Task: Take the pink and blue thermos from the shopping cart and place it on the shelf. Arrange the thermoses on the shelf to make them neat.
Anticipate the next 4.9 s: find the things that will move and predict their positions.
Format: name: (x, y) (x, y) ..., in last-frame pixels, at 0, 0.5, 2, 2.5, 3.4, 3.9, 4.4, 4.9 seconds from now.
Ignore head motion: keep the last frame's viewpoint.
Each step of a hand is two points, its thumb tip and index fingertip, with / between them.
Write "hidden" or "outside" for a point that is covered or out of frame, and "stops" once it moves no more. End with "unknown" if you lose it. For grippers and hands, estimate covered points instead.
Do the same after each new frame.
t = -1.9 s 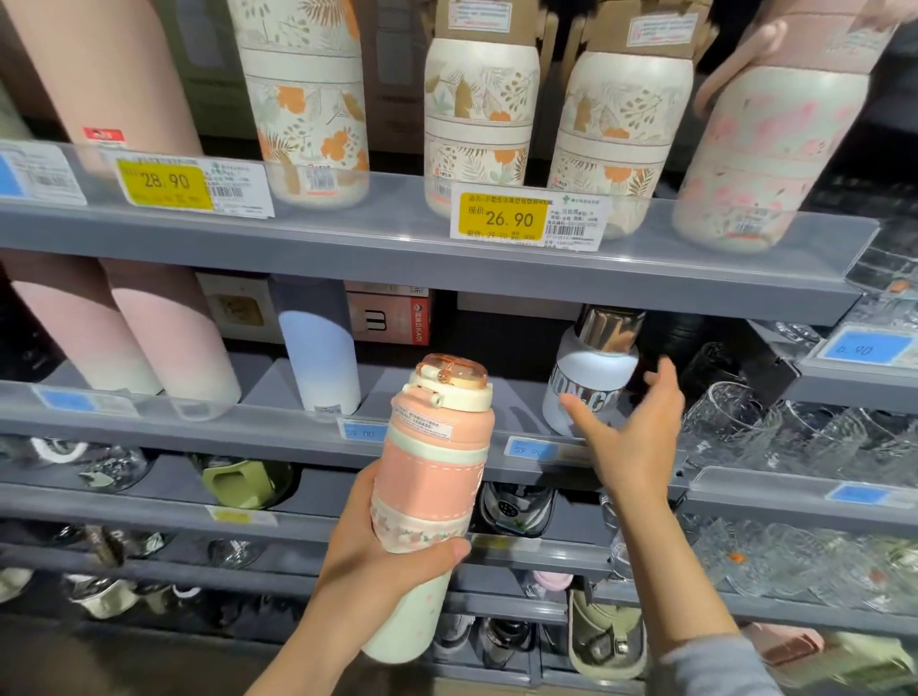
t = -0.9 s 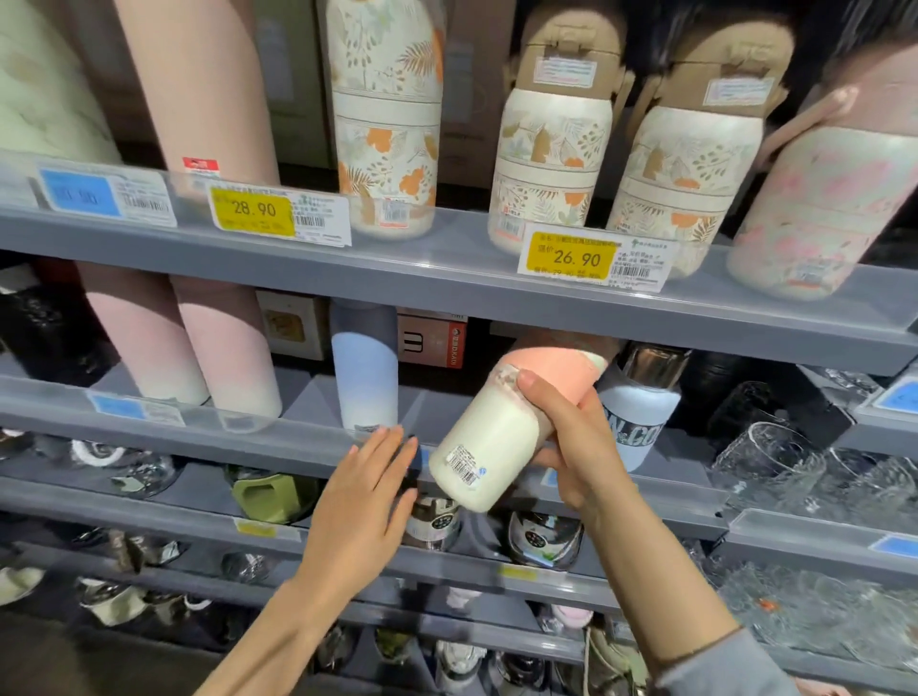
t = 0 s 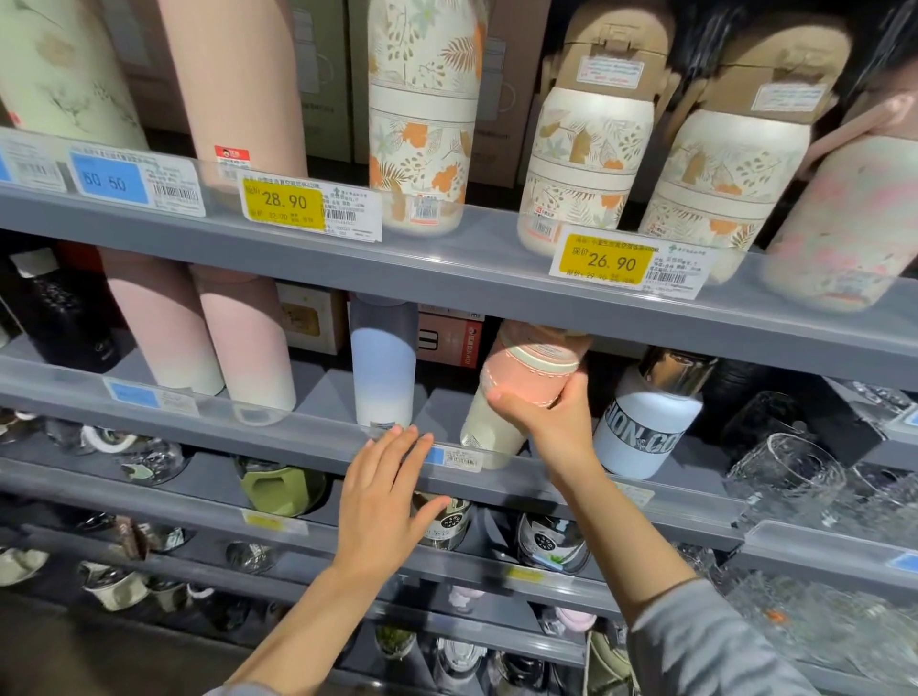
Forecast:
pink and cream thermos: (519, 390) (514, 388) (463, 416) (463, 416) hidden hidden hidden hidden
left hand: (447, 491)/(424, 434) (445, 494)/(423, 434) (237, 604)/(267, 561) outside outside outside outside outside
right hand: (486, 395)/(538, 367) (488, 408)/(508, 368) outside outside unknown

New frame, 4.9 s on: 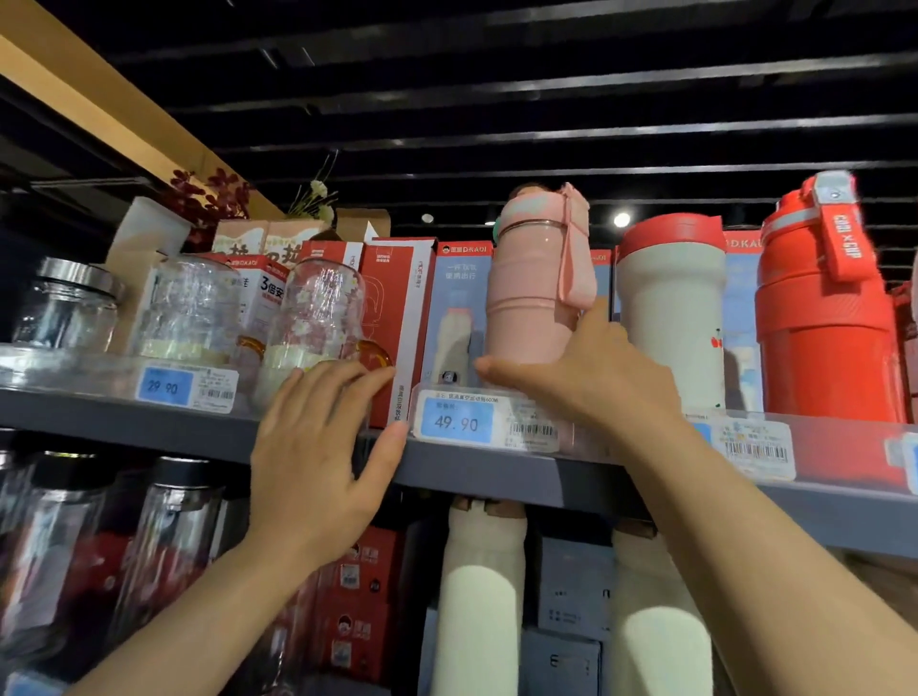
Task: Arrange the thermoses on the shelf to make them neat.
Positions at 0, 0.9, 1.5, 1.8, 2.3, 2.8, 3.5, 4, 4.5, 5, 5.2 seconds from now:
pink bottle with green lettering: (536, 316) (530, 314) (529, 315) (531, 312) (527, 312) (512, 317) stops
left hand: (393, 414)/(387, 373) (382, 413)/(380, 379) (384, 413)/(379, 379) (383, 414)/(380, 378) (384, 413)/(378, 379) (384, 413)/(380, 379) (428, 419)/(410, 357) (498, 433)/(484, 383) stops
right hand: (477, 357)/(582, 299) (497, 351)/(595, 289) (483, 360)/(575, 283) (495, 368)/(575, 290) (479, 375)/(555, 311) (480, 376)/(535, 321) (625, 345)/(681, 251) (616, 371)/(725, 290) (616, 378)/(713, 335) (621, 380)/(695, 355) (615, 380)/(701, 354)

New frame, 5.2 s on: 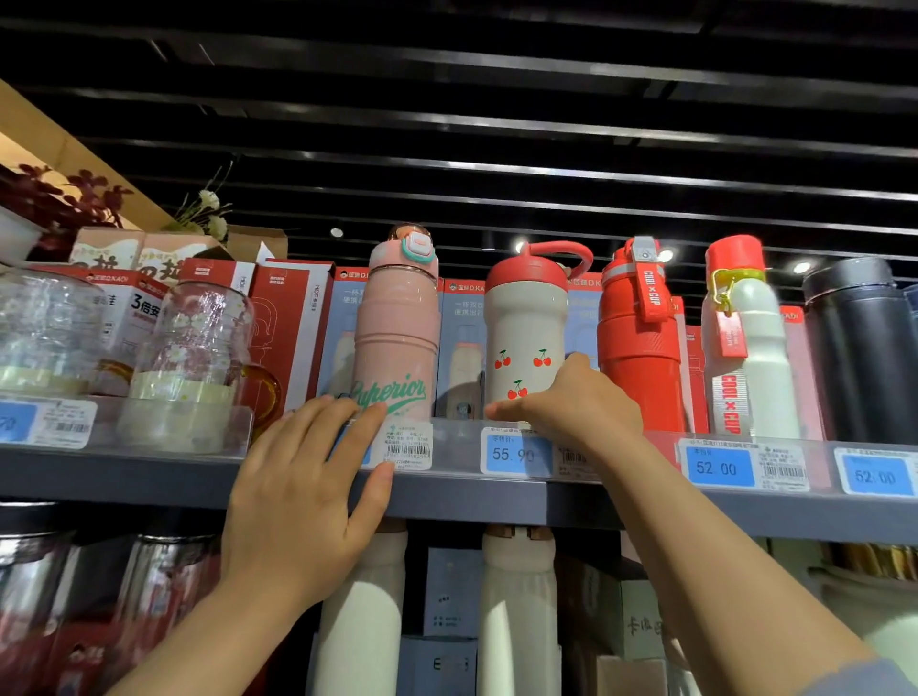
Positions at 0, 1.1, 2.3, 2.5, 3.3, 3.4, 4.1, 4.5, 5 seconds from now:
left hand: (378, 454)/(369, 409) (505, 472)/(486, 422) (505, 474)/(486, 420) (506, 474)/(485, 420) (508, 473)/(487, 419) (507, 473)/(486, 418) (509, 472)/(486, 417) (506, 470)/(484, 416) (535, 467)/(501, 417)
right hand: (486, 402)/(556, 377) (611, 398)/(677, 344) (593, 405)/(695, 337) (615, 399)/(691, 334) (606, 403)/(701, 353) (605, 402)/(698, 350) (614, 415)/(662, 386) (608, 410)/(669, 376) (731, 373)/(778, 331)

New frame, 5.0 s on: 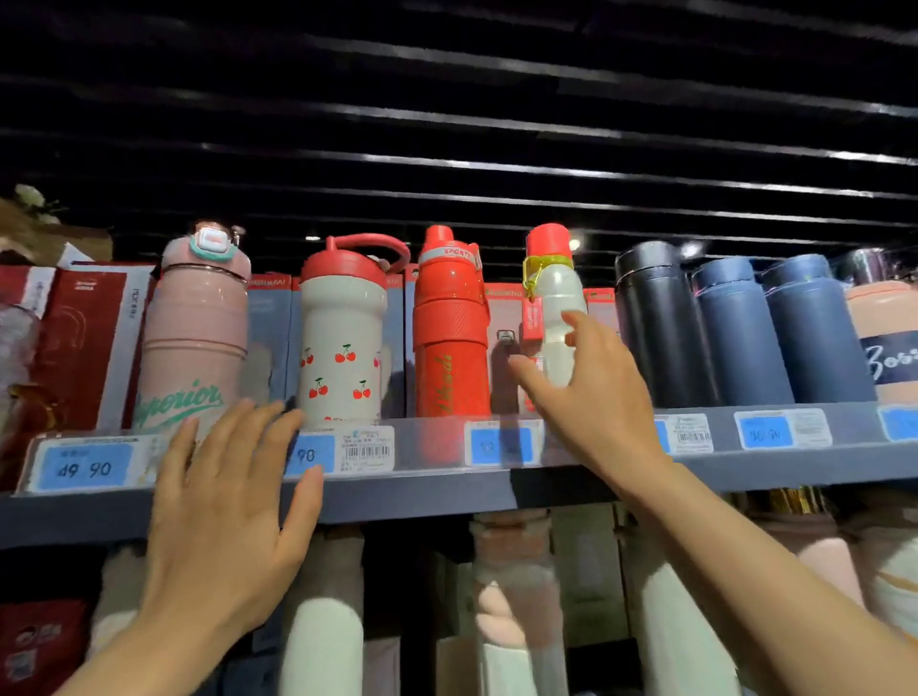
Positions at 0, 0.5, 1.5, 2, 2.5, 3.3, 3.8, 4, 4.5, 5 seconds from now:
left hand: (306, 465)/(290, 416) (468, 459)/(443, 412) stops
right hand: (511, 355)/(561, 312) (541, 386)/(570, 340) (545, 398)/(567, 362) (546, 394)/(569, 352) (546, 392)/(574, 348) (529, 391)/(590, 357) (529, 383)/(586, 345) (621, 346)/(664, 313) (653, 367)/(695, 317) (647, 372)/(697, 313)

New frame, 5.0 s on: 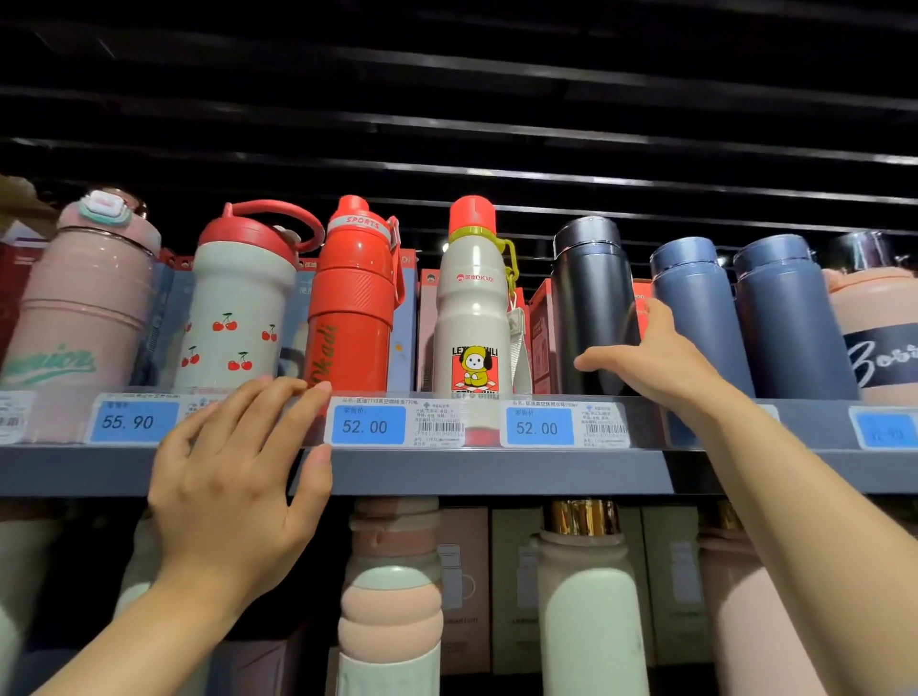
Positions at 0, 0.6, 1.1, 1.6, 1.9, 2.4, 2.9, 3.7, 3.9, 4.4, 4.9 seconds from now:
left hand: (312, 431)/(313, 381) (366, 444)/(349, 382) (735, 438)/(685, 392) (741, 436)/(694, 393) (738, 437)/(688, 392) (736, 436)/(688, 393) (737, 437)/(684, 395) (735, 437)/(685, 394) (736, 437)/(684, 394) (738, 434)/(683, 392) (740, 443)/(684, 392)
right hand: (573, 358)/(642, 297) (551, 345)/(647, 291) (733, 341)/(774, 280) (677, 360)/(735, 306) (684, 367)/(715, 309) (686, 354)/(745, 291) (693, 360)/(736, 309) (792, 367)/(856, 280) (771, 365)/(852, 285) (788, 363)/(845, 289) (796, 354)/(844, 292)

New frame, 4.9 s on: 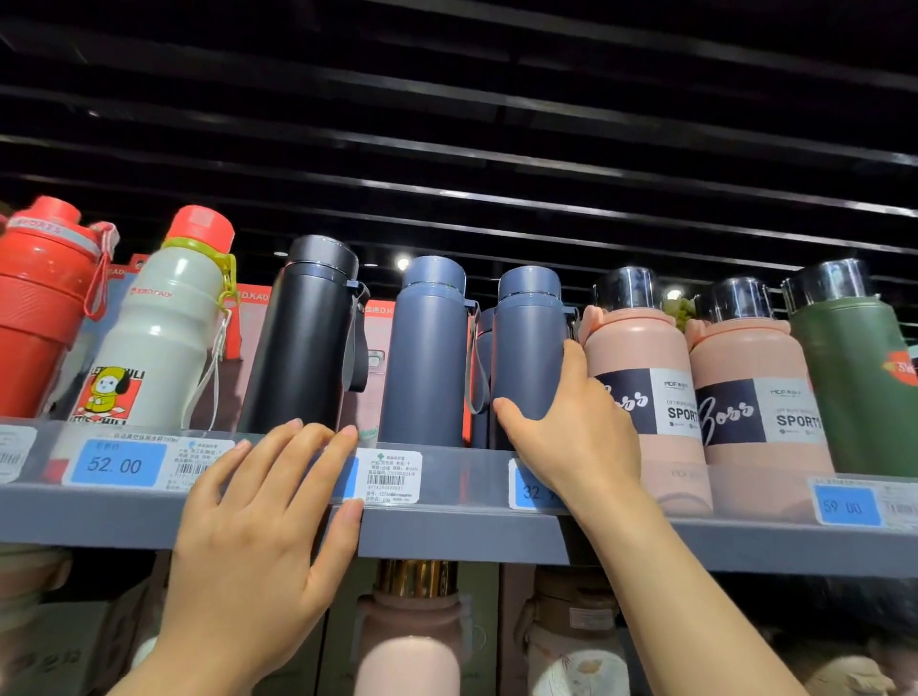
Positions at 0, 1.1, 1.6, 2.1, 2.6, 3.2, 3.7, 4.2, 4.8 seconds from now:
right hand: (503, 394)/(572, 330) outside outside outside outside outside outside outside outside

